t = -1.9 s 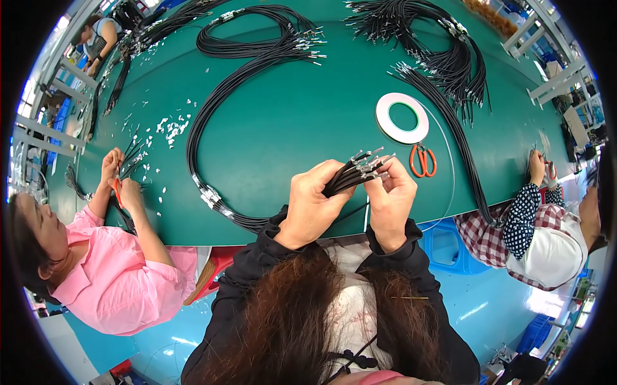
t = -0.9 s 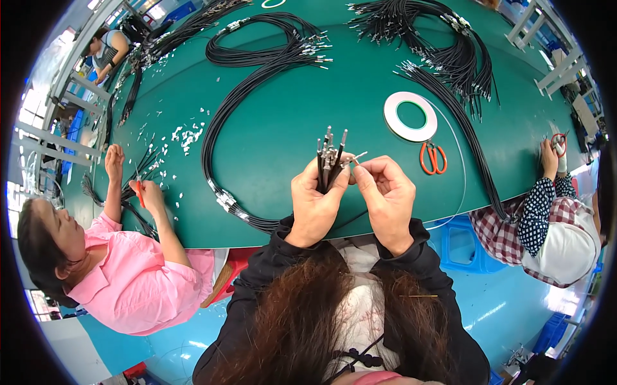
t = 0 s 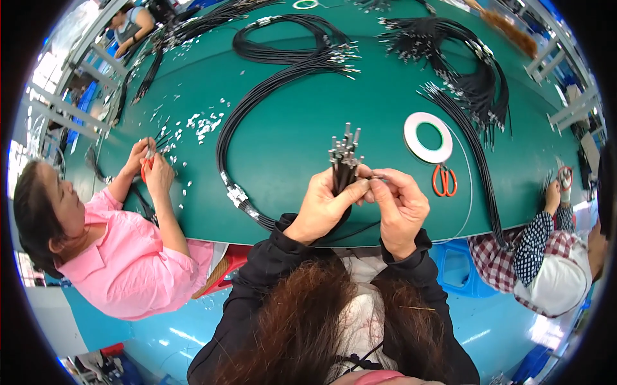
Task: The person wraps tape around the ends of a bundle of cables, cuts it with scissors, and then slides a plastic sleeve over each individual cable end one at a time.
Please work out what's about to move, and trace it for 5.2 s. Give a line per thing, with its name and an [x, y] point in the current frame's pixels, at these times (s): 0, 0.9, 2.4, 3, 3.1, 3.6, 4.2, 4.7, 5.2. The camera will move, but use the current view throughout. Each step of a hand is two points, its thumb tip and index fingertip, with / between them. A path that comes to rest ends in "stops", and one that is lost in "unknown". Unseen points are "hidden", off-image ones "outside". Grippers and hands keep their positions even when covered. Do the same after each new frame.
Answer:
bundle of black cables with metal tips: [344, 171] [368, 161] [342, 172] [337, 173] [336, 174] [336, 176] [343, 179] stops
thin white tape strip: [372, 179] [399, 158] hidden [376, 185] [377, 185] [372, 180] [375, 185] stops
left hand: [365, 184]/[370, 175] [377, 177]/[374, 167] [362, 186]/[363, 184] unknown
right hand: [376, 183]/[379, 172] [399, 170]/[400, 162] [371, 187]/[378, 181] [368, 193]/[382, 183] [369, 193]/[386, 179] [373, 195]/[377, 186] [375, 199]/[375, 192] stops

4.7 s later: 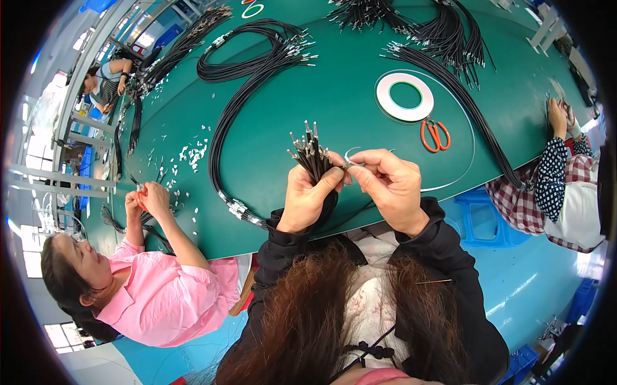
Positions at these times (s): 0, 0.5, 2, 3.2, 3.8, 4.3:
bundle of black cables with metal tips: [315, 164] [319, 164] [325, 155] [328, 155] [331, 142] [338, 146]
thin white tape strip: [348, 157] [347, 157] [349, 152] [354, 163] [399, 125] [381, 143]
left hand: [339, 170]/[343, 164] [341, 172]/[346, 168] [344, 166]/[352, 164] [348, 168]/[354, 172] [348, 154]/[353, 150] [349, 157]/[351, 153]
right hand: [356, 169]/[352, 160] [356, 169]/[351, 163] [362, 162]/[357, 155] [362, 164]/[360, 164] [403, 135]/[395, 129] [390, 152]/[388, 150]

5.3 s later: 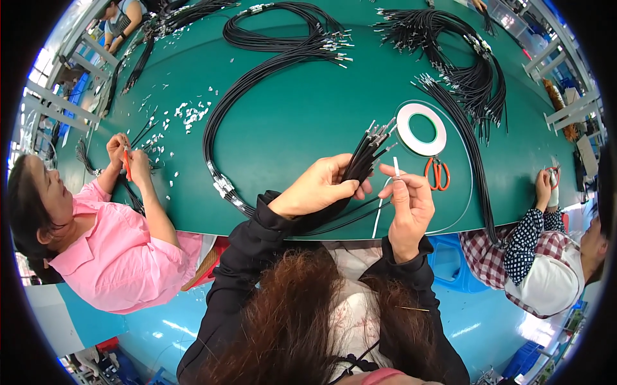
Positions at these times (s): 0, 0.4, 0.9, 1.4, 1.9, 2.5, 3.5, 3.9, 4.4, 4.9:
bundle of black cables with metal tips: [362, 162] [356, 160] [358, 159] [360, 160] [360, 159] [358, 163] [354, 159] [349, 152] [351, 161] [359, 164]
thin white tape strip: [396, 169] [386, 176] [392, 174] [381, 179] [371, 181] [380, 175] [380, 178] [390, 171] [374, 188] [382, 188]
left hand: [360, 183]/[369, 173] [354, 184]/[372, 164] [366, 182]/[372, 170] [373, 177]/[372, 185] [371, 176]/[372, 178] [371, 178]/[371, 177] [368, 175]/[369, 172] [363, 169]/[364, 162] [366, 183]/[370, 170] [373, 184]/[371, 178]
right hand: [399, 182]/[398, 179] [392, 188]/[391, 185] [394, 187]/[393, 183] [393, 188]/[395, 186] [379, 194]/[382, 192] [386, 191]/[392, 188] [385, 193]/[386, 188] [394, 185]/[390, 183] [378, 195]/[375, 193] [391, 197]/[390, 193]

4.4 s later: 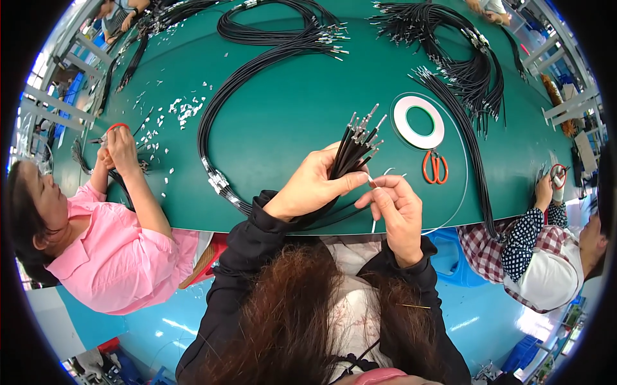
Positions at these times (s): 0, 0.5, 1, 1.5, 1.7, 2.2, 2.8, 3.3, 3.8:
bundle of black cables with metal tips: [348, 156] [356, 159] [353, 166] [346, 163] [346, 157] [349, 153] [354, 160] [354, 166] [357, 177]
thin white tape strip: [372, 183] [380, 183] [381, 188] [376, 183] [381, 180] [385, 178] stops
left hand: [363, 178]/[367, 165] [371, 179]/[369, 172] [371, 187]/[372, 171] [364, 187]/[364, 170] [360, 176]/[363, 166] [363, 169]/[366, 167] [372, 178]/[370, 172] [369, 183]/[370, 173] [371, 190]/[370, 180]
right hand: [376, 190]/[372, 188] [389, 193]/[388, 188] [386, 191]/[387, 188] [378, 190]/[378, 187] [382, 188]/[384, 184] [386, 185]/[389, 180] [388, 184]/[389, 180] unknown

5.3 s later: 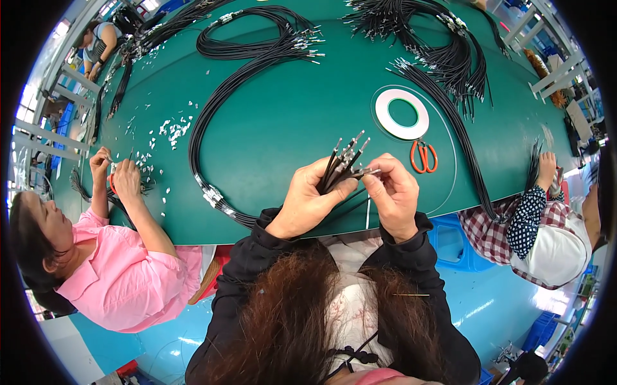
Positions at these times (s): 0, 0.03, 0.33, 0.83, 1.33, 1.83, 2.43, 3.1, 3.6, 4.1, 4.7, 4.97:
bundle of black cables with metal tips: [336, 171] [337, 172] [332, 171] [335, 171] [327, 170] [318, 163] [316, 160] [319, 157] [318, 157] [319, 159] [323, 160] [325, 162]
thin white tape strip: [370, 174] [370, 174] [369, 176] [366, 175] [368, 175] [357, 170] [360, 171] [361, 171] [363, 171] stops
left hand: [353, 186]/[354, 177] [354, 185]/[354, 176] [353, 183]/[350, 174] [354, 183]/[354, 173] [348, 179]/[349, 166] [341, 174]/[344, 164] [340, 172]/[343, 165] [341, 173]/[343, 165] [339, 172]/[341, 163] [342, 174]/[343, 166] [344, 174]/[344, 169] [345, 176]/[346, 171]
right hand: [364, 179]/[366, 171] [364, 179]/[366, 171] [362, 179]/[366, 170] [362, 183]/[362, 175] [360, 180]/[365, 165] [356, 180]/[360, 166] [353, 177]/[356, 163] [354, 176]/[358, 163] [355, 175]/[358, 160] [354, 176]/[356, 168] [356, 175]/[362, 169] [358, 178]/[363, 171]

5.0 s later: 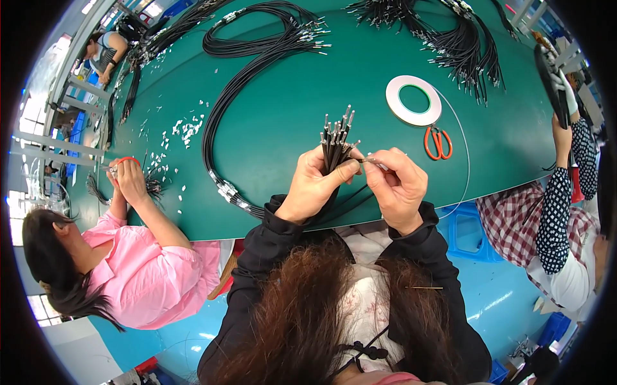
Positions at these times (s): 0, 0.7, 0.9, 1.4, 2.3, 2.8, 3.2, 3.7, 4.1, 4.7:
bundle of black cables with metal tips: [335, 152] [342, 157] [343, 159] [346, 157] [345, 160] [344, 163] [327, 163] [323, 165] [324, 165] [328, 167]
thin white tape strip: [376, 163] [385, 166] [380, 170] [380, 171] [379, 177] [378, 179] [363, 172] [359, 175] [357, 180] [366, 185]
left hand: [355, 166]/[357, 160] [361, 173]/[362, 165] [363, 175]/[365, 167] [364, 174]/[369, 167] [364, 180]/[370, 179] [362, 183]/[368, 181] [346, 185]/[351, 182] [342, 184]/[349, 183] [343, 185]/[350, 184] [345, 189]/[352, 188]
right hand: [369, 167]/[373, 160] [377, 170]/[381, 156] [376, 171]/[377, 158] [377, 172]/[376, 163] [372, 180]/[376, 170] [370, 183]/[373, 172] [362, 180]/[365, 168] [359, 182]/[359, 171] [358, 187]/[357, 180] [360, 191]/[361, 187]

